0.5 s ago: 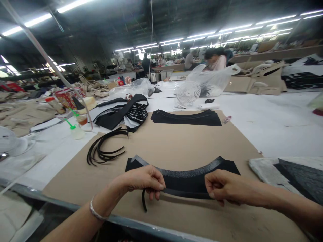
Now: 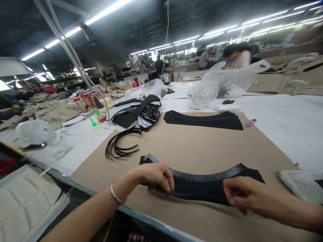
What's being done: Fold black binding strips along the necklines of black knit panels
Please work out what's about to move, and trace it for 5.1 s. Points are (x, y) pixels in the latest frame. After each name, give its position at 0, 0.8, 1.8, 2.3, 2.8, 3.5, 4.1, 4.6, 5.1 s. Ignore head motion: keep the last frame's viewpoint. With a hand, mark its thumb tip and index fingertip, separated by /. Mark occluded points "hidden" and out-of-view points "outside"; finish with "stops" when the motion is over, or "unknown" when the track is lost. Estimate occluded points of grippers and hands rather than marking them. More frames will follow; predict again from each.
black binding strip: (194, 198) (194, 184) (193, 177) (190, 164) (192, 184) stops
left hand: (169, 192)/(172, 189) (175, 176)/(177, 179) (182, 177)/(182, 181) (179, 160)/(176, 164) (180, 179)/(181, 185) (185, 178)/(183, 181) stops
right hand: (235, 204)/(235, 205) (218, 186)/(220, 190) (207, 180)/(207, 186) (204, 164)/(208, 171) (209, 184)/(210, 190) (208, 179)/(208, 185) stops

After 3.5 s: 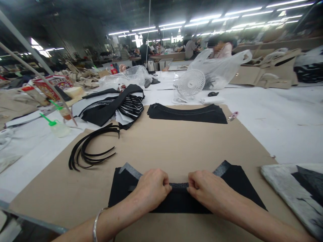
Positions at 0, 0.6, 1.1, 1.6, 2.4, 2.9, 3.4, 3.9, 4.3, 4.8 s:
left hand: (169, 188)/(168, 192) (169, 186)/(166, 191) (168, 186)/(166, 192) (168, 187)/(167, 192) (172, 187)/(179, 192) (167, 199)/(178, 189) (184, 203)/(194, 188) (181, 203)/(196, 193) (186, 204)/(195, 194) unknown
right hand: (195, 186)/(195, 193) (195, 185)/(195, 192) (195, 185)/(195, 193) (192, 185)/(194, 191) (195, 188)/(195, 183) (196, 188)/(195, 177) (200, 189)/(198, 179) (218, 182)/(222, 185) stops

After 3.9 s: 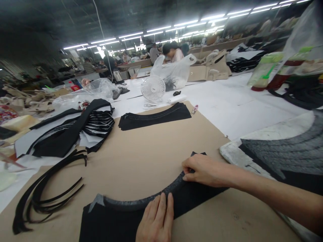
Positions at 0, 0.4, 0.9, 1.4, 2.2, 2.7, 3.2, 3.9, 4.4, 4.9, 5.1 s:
black binding strip: (154, 200) (153, 202) (151, 202) (156, 199) (153, 201) (153, 202) (154, 200) (155, 201) (161, 196) (155, 201) (146, 207)
right hand: (187, 177)/(190, 179) (187, 176)/(191, 179) (188, 175)/(191, 177) (188, 177)/(190, 169) (187, 172)/(189, 173) (189, 172)/(190, 172) (197, 160)/(195, 160) (197, 160)/(196, 159) unknown

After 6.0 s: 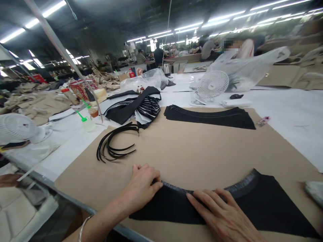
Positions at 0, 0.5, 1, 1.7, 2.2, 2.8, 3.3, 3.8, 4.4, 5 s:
black binding strip: (199, 196) (197, 196) (196, 195) (198, 194) (206, 197) (199, 191) (191, 190) (189, 193) stops
left hand: (161, 183)/(158, 188) (155, 178)/(150, 180) (151, 182)/(148, 185) (180, 187)/(178, 188) (169, 208)/(180, 201) (157, 196)/(161, 186) (169, 196)/(170, 183) (171, 184)/(170, 187) (162, 183)/(160, 189) (159, 181)/(157, 185)
right hand: (210, 212)/(188, 198) (209, 210)/(188, 197) (205, 209)/(189, 199) (184, 186)/(181, 194) (211, 181)/(204, 182) (190, 187)/(183, 184) (175, 190)/(168, 185) (189, 192)/(183, 197) (196, 202)/(186, 205) (191, 203)/(179, 198)

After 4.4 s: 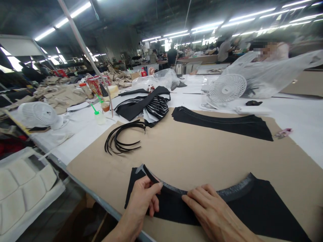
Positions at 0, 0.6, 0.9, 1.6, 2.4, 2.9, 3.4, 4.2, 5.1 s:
black binding strip: (191, 197) (191, 198) (190, 199) (189, 198) (187, 196) (187, 196) (187, 198) (180, 198) (179, 197)
left hand: (163, 182)/(161, 187) (161, 179)/(159, 182) (160, 179)/(157, 179) (150, 184)/(148, 183) (146, 181)/(147, 182) (144, 181)/(145, 183) (144, 182)/(142, 178) (139, 175)/(140, 178) (131, 173)/(133, 174)
right hand: (196, 206)/(186, 207) (191, 206)/(179, 199) stops

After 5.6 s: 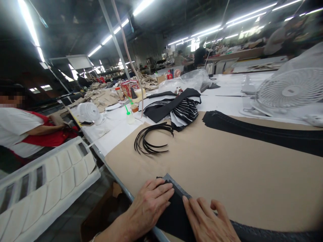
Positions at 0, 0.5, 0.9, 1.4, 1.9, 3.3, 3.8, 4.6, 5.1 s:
left hand: (167, 202)/(176, 193) (167, 199)/(175, 190) (166, 193)/(176, 186) (172, 189)/(178, 187) (171, 182)/(178, 185) (166, 177)/(171, 183) (163, 183)/(172, 182) (163, 184)/(170, 183) (162, 185)/(168, 181)

